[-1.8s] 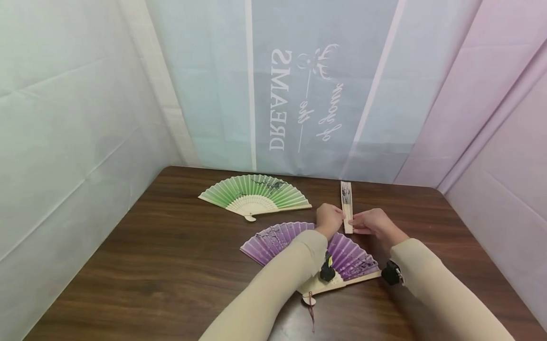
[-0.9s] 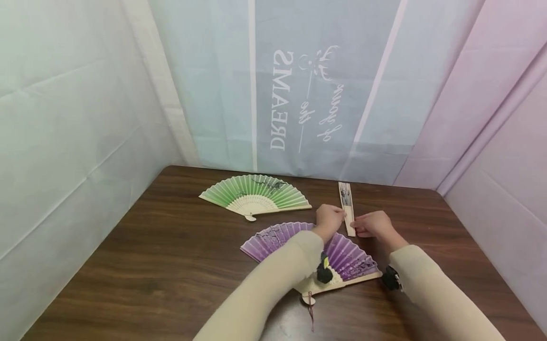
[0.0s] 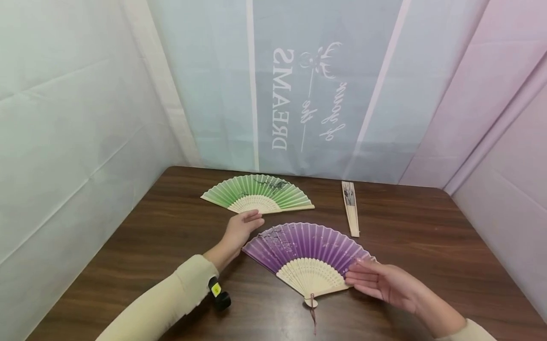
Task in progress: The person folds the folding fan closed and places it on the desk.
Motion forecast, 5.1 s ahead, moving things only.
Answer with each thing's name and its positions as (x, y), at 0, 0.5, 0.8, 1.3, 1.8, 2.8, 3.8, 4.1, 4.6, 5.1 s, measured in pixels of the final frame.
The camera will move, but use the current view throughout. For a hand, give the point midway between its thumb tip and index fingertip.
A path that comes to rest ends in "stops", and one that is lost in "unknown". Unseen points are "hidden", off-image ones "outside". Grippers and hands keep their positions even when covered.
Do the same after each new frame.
purple folding fan: (310, 259) (310, 259) (310, 259) (312, 261) (310, 255) (298, 220) (289, 213) stops
left hand: (264, 217) (251, 231) (248, 238) (249, 240) (245, 238) (238, 212) (250, 210) (259, 214) (270, 215) (270, 213)
right hand: (361, 268) (348, 296) (345, 298) (337, 291) (336, 283) (332, 247) (327, 243) stops

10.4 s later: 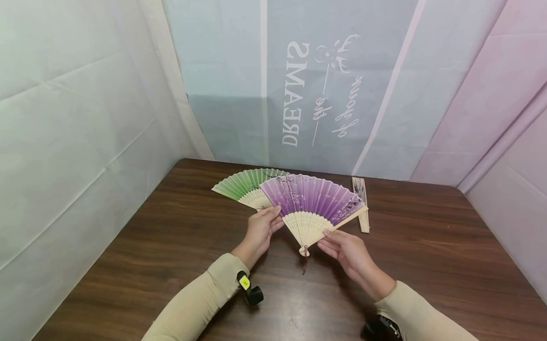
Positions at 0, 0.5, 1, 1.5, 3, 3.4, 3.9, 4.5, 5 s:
purple folding fan: (309, 211) (308, 212) (308, 213) (307, 215) (308, 219) (308, 220) stops
left hand: (285, 209) (285, 209) (286, 210) (288, 211) (291, 214) (291, 215) (291, 216) (293, 217) (294, 218)
right hand: (329, 233) (326, 233) (325, 233) (325, 235) (323, 238) (323, 238) (321, 239) stops

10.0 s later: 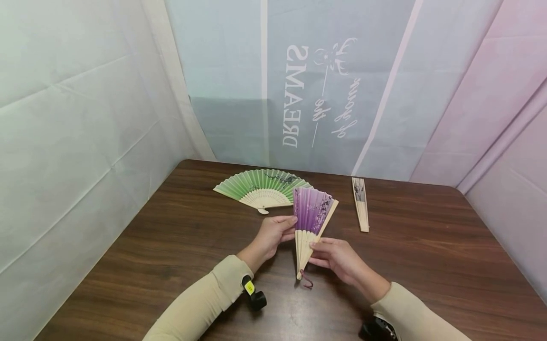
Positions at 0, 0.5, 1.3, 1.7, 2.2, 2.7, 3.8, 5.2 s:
left hand: (302, 221) (302, 221) (304, 223) (305, 224) (306, 223) (307, 224) (309, 227) (311, 229)

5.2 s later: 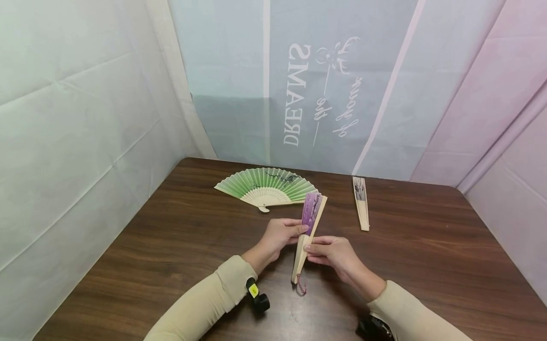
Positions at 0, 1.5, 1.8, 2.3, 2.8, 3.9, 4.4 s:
purple folding fan: (306, 234) (304, 232) (306, 230) (311, 222) (314, 216) (319, 205) (327, 201)
left hand: (312, 227) (312, 225) (313, 224) (314, 226) (313, 231) (319, 225) (331, 217)
right hand: (310, 247) (310, 244) (312, 241) (318, 230) (321, 224) (325, 222) (335, 219)

